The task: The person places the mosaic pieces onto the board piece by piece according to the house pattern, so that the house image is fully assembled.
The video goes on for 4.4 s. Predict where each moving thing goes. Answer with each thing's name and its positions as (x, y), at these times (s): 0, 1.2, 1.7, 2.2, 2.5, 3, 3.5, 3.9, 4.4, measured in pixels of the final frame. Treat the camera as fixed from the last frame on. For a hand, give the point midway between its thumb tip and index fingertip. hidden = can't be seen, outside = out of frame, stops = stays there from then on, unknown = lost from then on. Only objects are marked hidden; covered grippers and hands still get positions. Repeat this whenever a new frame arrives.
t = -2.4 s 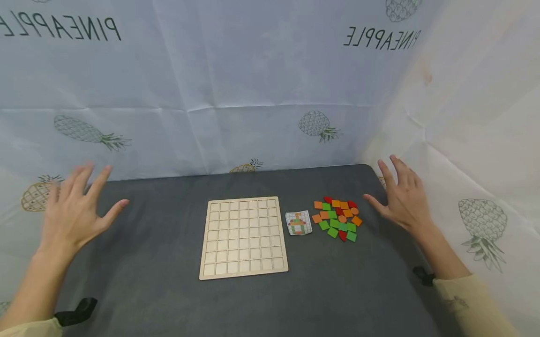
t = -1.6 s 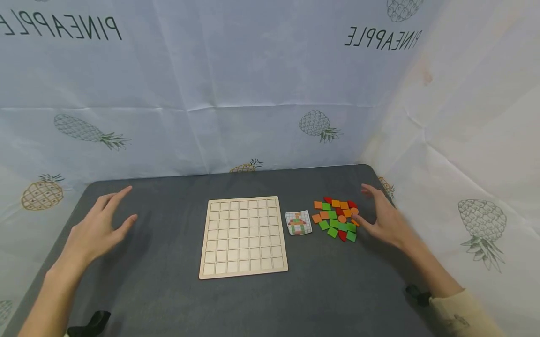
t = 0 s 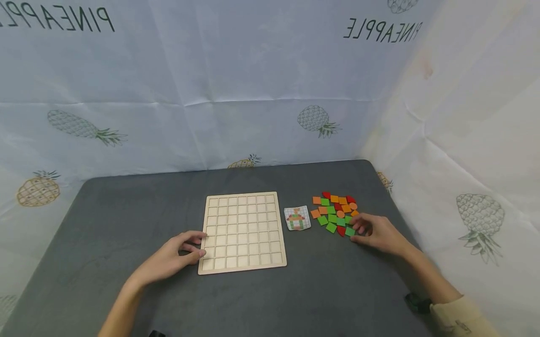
teal-green square tile: (350, 231) (313, 219) (291, 219) (264, 222) (246, 227) (225, 236) (220, 238) stops
right hand: (352, 235) (314, 224) (289, 224) (261, 226) (242, 232) (222, 240) (217, 241) (216, 242) (221, 238)

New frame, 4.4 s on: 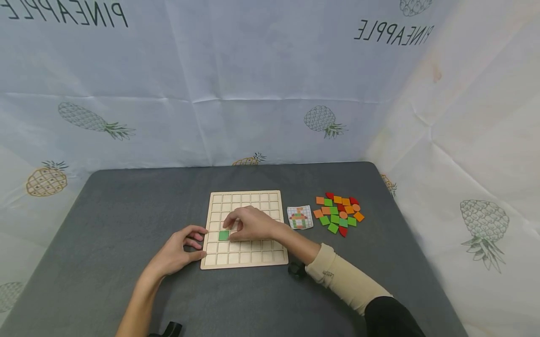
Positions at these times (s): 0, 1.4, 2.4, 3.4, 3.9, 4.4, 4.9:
green square tile: (324, 220) hidden (324, 220) (308, 219) (282, 220) (255, 227) (233, 238)
right hand: (225, 236) (315, 219) (326, 223) (310, 223) (280, 225) (250, 233) (229, 243)

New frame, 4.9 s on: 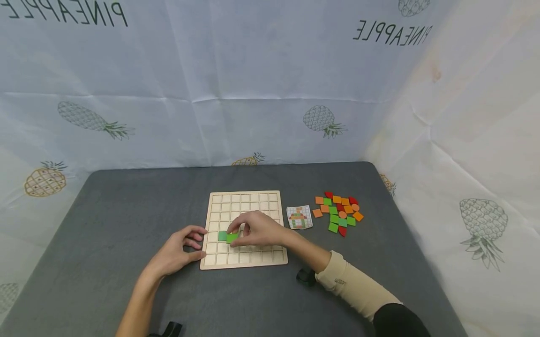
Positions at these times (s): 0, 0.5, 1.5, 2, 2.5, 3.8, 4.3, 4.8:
green square tile: (232, 238) (224, 244) stops
right hand: (228, 243) (219, 250) (220, 251) (229, 241) (255, 227) (335, 209) stops

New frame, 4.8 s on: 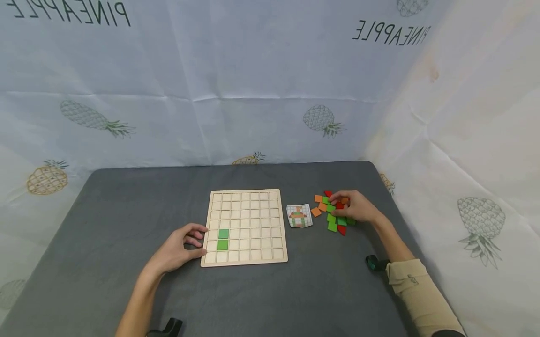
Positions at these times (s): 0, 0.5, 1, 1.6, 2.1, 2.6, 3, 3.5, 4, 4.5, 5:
green square tile: (331, 208) (331, 208) (330, 207) (307, 207) (283, 212) (252, 225) (229, 240) (221, 254) stops
right hand: (332, 209) (332, 210) (330, 210) (308, 211) (282, 217) (250, 230) (226, 244) (216, 259) (218, 261) (215, 265) (233, 250)

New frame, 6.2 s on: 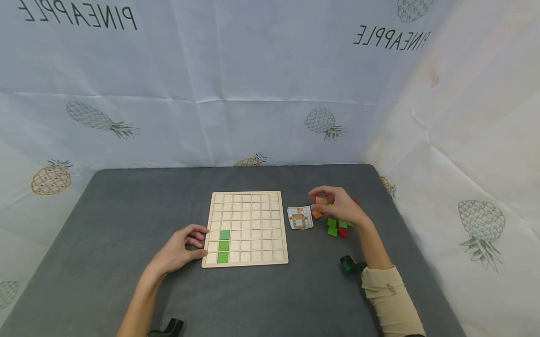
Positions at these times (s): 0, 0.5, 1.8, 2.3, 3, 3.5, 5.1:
orange square tile: (323, 209) (323, 209) (323, 209) (323, 209) (323, 209) (321, 207) (238, 246)
right hand: (312, 203) (328, 203) (330, 205) (326, 211) (324, 211) (322, 209) (235, 251)

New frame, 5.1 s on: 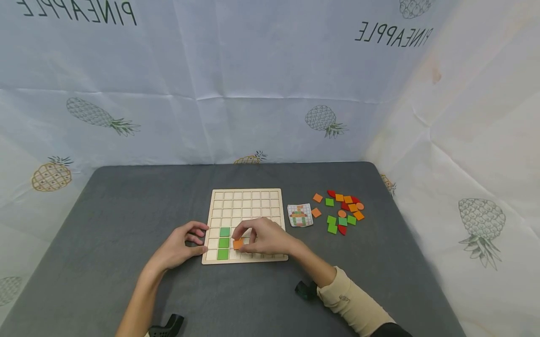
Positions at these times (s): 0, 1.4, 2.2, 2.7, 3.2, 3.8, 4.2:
orange square tile: (238, 243) (234, 253) stops
right hand: (235, 248) (229, 258) (256, 227) (303, 205) (316, 212) stops

